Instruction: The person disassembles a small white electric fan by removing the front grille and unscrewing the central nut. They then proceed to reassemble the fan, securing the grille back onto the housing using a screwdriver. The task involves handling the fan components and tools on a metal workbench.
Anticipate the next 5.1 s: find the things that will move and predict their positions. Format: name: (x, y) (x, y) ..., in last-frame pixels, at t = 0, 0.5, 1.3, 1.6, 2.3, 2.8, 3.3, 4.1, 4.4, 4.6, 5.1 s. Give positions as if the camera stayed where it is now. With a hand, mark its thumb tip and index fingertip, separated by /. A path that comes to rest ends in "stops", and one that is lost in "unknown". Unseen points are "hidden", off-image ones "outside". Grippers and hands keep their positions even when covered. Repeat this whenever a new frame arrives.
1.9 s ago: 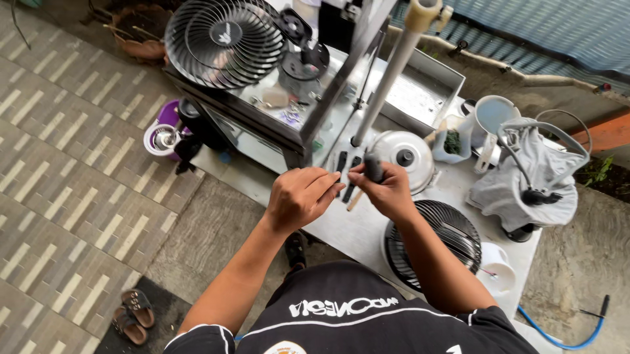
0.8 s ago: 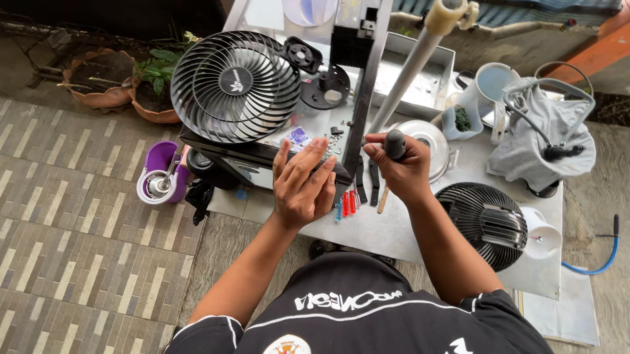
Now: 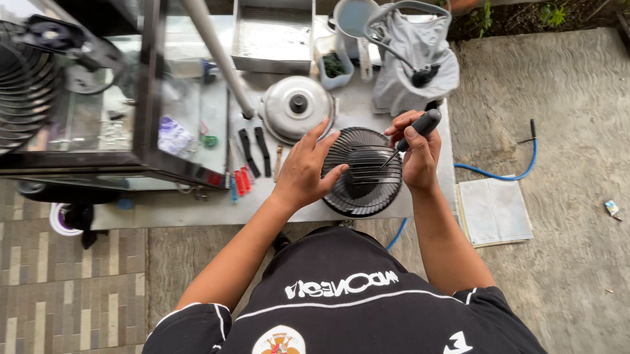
black-handled screwdriver: (409, 138) (435, 142) (435, 164) (432, 168) (429, 175) (423, 170) (421, 178) (412, 183) (414, 180) (410, 181) (417, 173)
small fan with black grille and white base: (361, 172) (363, 165) (372, 151) (372, 147) (373, 150) (369, 152) (369, 157) (363, 161) (365, 161) (367, 161) (372, 162)
left hand: (345, 166)/(335, 131) (397, 164)/(384, 132) (398, 160)/(403, 153) (396, 162)/(408, 160) (396, 166)/(402, 167) (400, 176)/(413, 167) (405, 187)/(413, 176) (401, 190)/(407, 179) (403, 191)/(407, 178) (406, 188)/(416, 177) (414, 188)/(415, 174)
right hand: (410, 129)/(401, 125) (430, 139)/(440, 119) (422, 164)/(436, 151) (423, 167)/(437, 157) (418, 172)/(436, 165) (412, 172)/(429, 158) (415, 182)/(423, 167) (411, 184)/(419, 171) (417, 180)/(415, 171) (410, 181)/(414, 171) (420, 182)/(418, 169)

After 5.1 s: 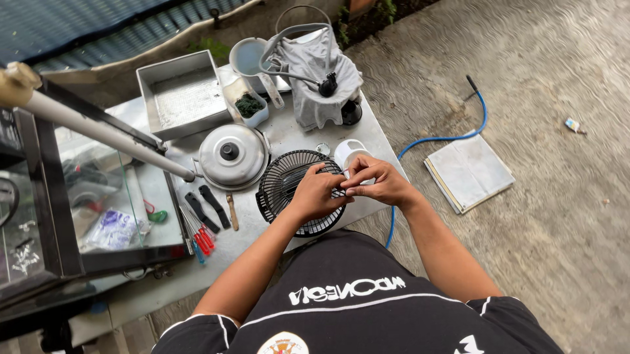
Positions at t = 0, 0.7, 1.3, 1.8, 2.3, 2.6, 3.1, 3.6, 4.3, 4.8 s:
right hand: (349, 195)/(342, 185) (356, 196)/(343, 188) (358, 200)/(344, 193) (358, 201)/(345, 187) (362, 199)/(345, 189) (353, 198)/(351, 187) (354, 199)/(355, 187) (354, 200)/(350, 191) (360, 203)/(345, 194) (352, 201)/(348, 186)

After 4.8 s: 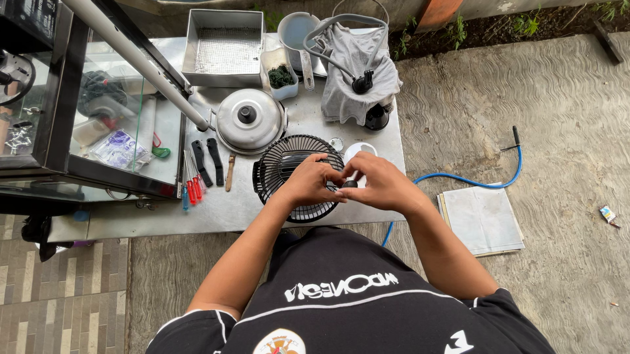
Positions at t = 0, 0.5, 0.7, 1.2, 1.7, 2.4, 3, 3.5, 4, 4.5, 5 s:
right hand: (343, 195)/(345, 179) (345, 194)/(349, 184) (347, 200)/(335, 193) (351, 201)/(336, 186) (343, 200)/(345, 183) (348, 201)/(335, 183) (344, 200)/(340, 185) (346, 204)/(333, 188) (342, 202)/(341, 178) (345, 202)/(338, 188) (350, 201)/(333, 193)

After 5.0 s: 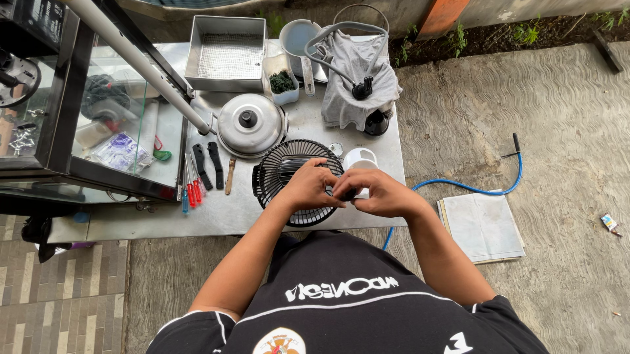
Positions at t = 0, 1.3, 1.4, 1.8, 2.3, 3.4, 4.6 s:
black-handled screwdriver: (346, 195) (349, 193) (348, 194) (348, 191) (389, 159) (353, 187) (357, 179)
small fan with black grille and white base: (300, 183) (301, 184) (301, 185) (302, 182) (304, 182) (303, 169) (306, 156)
left hand: (344, 209)/(340, 195) (344, 208)/(342, 196) (344, 206)/(342, 193) (344, 206)/(341, 189) (337, 179)/(350, 169) (334, 174)/(348, 169) (332, 169)/(346, 164)
right hand: (351, 205)/(335, 197) (356, 207)/(339, 196) (344, 209)/(343, 186) (347, 204)/(343, 188) (396, 162)/(395, 146) (350, 193)/(353, 181) (355, 183)/(362, 171)

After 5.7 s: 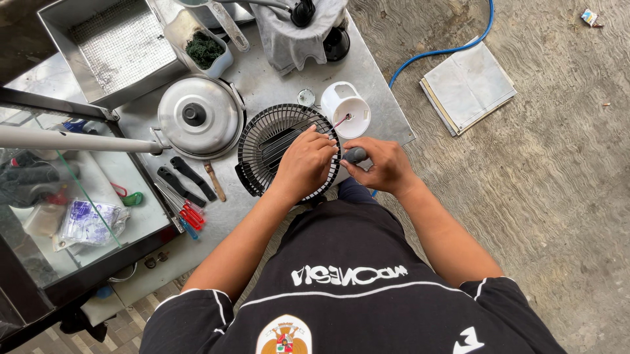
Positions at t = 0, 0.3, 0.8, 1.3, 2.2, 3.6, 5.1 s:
black-handled screwdriver: (352, 156) (350, 161) (363, 155) (348, 160) (368, 122) (340, 183) (345, 191)
small fan with black grille and white base: (289, 152) (291, 154) (293, 153) (293, 156) (297, 178) stops
left hand: (328, 158)/(335, 151) (329, 158)/(336, 151) (329, 158)/(338, 153) (334, 159)/(332, 149) (316, 192)/(263, 189) (317, 192)/(255, 202) (318, 193)/(257, 203)
right hand: (343, 162)/(347, 146) (346, 169)/(339, 150) (357, 162)/(356, 144) (350, 168)/(340, 153) (365, 133)/(369, 106) (347, 188)/(325, 182) (354, 197)/(331, 193)

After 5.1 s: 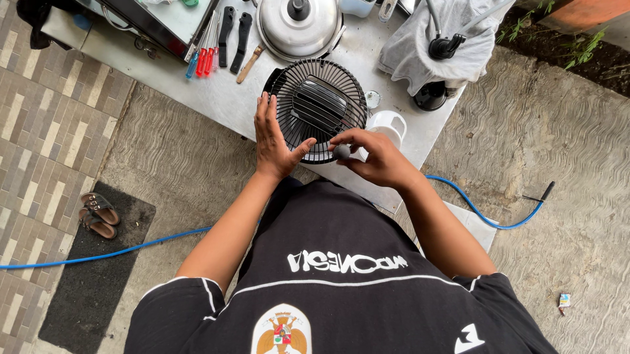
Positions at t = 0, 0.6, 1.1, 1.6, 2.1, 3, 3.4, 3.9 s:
black-handled screwdriver: (341, 151) (358, 143) (395, 117) (407, 83) outside outside (349, 72) (467, 125)
small fan with black grille and white base: (317, 110) (317, 111) (324, 108) (324, 108) (324, 108) (324, 108) (324, 108) (330, 102)
small silver screw: hidden hidden (318, 150) (297, 128) outside hidden hidden hidden
left hand: (316, 142)/(272, 97) (315, 142)/(272, 97) (335, 151)/(330, 136) (297, 131)/(296, 122) (135, 2)/(121, 0) outside (244, 45)/(244, 20) (368, 88)/(364, 63)
right hand: (339, 164)/(331, 141) (356, 151)/(351, 128) (411, 119)/(427, 84) (425, 67)/(409, 51) outside outside (355, 46)/(356, 36) (497, 105)/(477, 94)

